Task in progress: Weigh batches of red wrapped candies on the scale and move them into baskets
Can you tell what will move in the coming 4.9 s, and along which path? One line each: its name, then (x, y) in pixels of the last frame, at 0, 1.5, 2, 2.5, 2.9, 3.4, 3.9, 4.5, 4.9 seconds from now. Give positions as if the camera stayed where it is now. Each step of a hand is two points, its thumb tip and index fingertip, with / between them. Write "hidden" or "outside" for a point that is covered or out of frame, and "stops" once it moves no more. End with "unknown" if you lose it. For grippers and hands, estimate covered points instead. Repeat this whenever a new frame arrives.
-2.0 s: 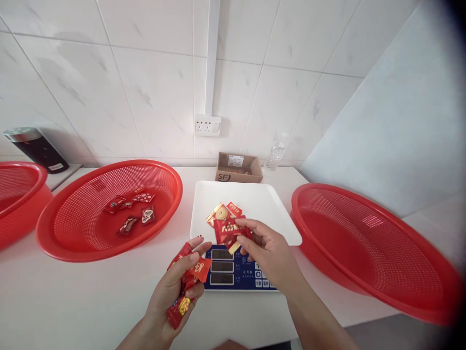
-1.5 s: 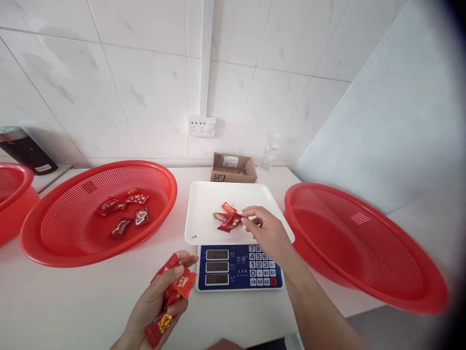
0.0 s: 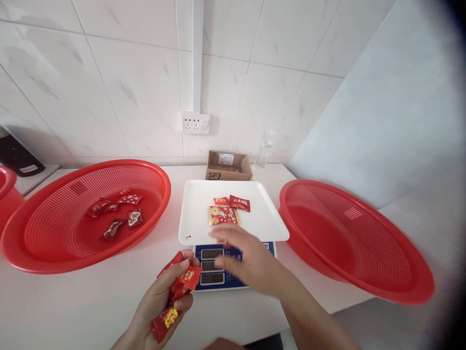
handful of red and orange candies: (175, 292) (198, 274) (216, 217) (222, 223) stops
orange-red wrapped candy: (191, 277) (240, 228) stops
left hand: (191, 259)/(189, 254) (209, 263)/(202, 251) (223, 214)/(218, 213) (235, 197)/(226, 178) (221, 222)/(217, 222) (204, 228)/(198, 238) (171, 278)/(157, 299) (171, 277)/(168, 289) (169, 284)/(166, 292)
right hand: (212, 259)/(204, 234) (244, 215)/(242, 209) (260, 228)/(254, 221) (267, 243)/(259, 234) (268, 246)/(258, 239) (282, 250)/(272, 244) (274, 262)/(271, 272) (254, 238)/(246, 234) (240, 223)/(231, 215)

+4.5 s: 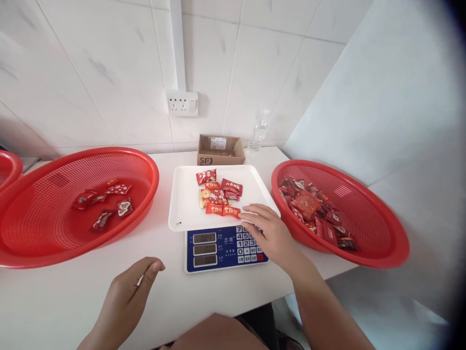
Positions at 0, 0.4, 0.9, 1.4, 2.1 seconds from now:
left hand: (160, 263)/(160, 274) (159, 269)/(158, 277) (168, 271)/(166, 278) (168, 260)/(165, 267) (168, 254)/(165, 234)
right hand: (245, 220)/(237, 217) (232, 207)/(223, 200) (205, 188)/(204, 177) (270, 242)/(265, 236) (273, 241)/(270, 228)

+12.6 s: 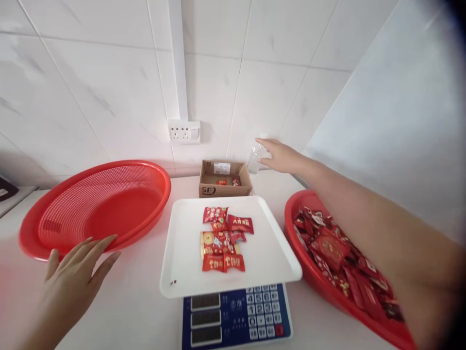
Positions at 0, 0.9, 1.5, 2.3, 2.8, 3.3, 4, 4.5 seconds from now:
bunch of red and gold candy packets: (222, 236) (222, 236) (221, 248) (219, 257) (212, 268) (212, 260) (225, 240) (235, 233)
red candy with white pattern: (215, 214) (215, 214) (215, 214) (175, 222) (61, 276) stops
left hand: (107, 250)/(110, 239) (64, 318)/(65, 313) (160, 297)/(172, 266) (173, 228)/(181, 208) (219, 293)/(215, 241) (138, 248)/(135, 219) (232, 265)/(231, 226) (228, 248)/(231, 240)
right hand: (258, 160)/(255, 140) (241, 253)/(233, 228) (244, 242)/(227, 227) (241, 269)/(226, 248) (212, 281)/(213, 254) (202, 299)/(203, 245) (243, 253)/(235, 225) (245, 244)/(235, 228)

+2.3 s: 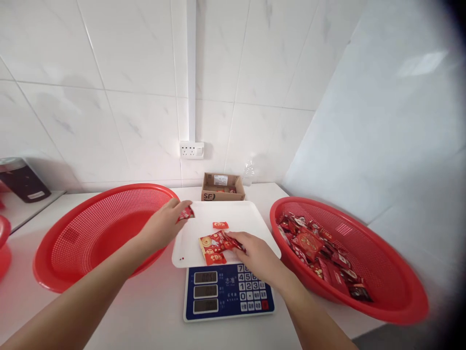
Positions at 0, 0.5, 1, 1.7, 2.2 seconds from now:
bunch of red and gold candy packets: (218, 242) (213, 239) (212, 245) (223, 232) (231, 226)
red candy with white pattern: (186, 212) (111, 239) stops
left hand: (185, 214)/(190, 203) (218, 242)/(215, 221) (159, 228)/(157, 209) (228, 247)/(228, 221) (225, 234)/(228, 229)
right hand: (234, 247)/(223, 234) (213, 238)/(214, 227) (205, 267)/(205, 232) (236, 240)/(231, 220) (238, 233)/(231, 222)

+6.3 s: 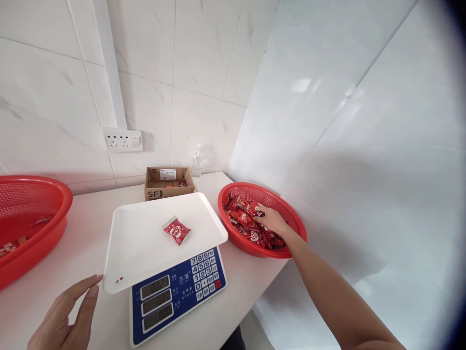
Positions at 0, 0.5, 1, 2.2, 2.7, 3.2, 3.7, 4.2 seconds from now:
handful of dark red candies: (256, 213) (244, 213) (196, 211) (165, 234) (159, 231) stops
small red and white candy: hidden hidden hidden hidden hidden hidden (255, 219) (177, 230)
right hand: (254, 219)/(252, 215) (233, 197)/(234, 200) (187, 199)/(190, 200) (167, 249)/(163, 228) (166, 236)/(166, 214) (257, 238)/(255, 228) (251, 222)/(253, 213) (173, 247)/(170, 224)

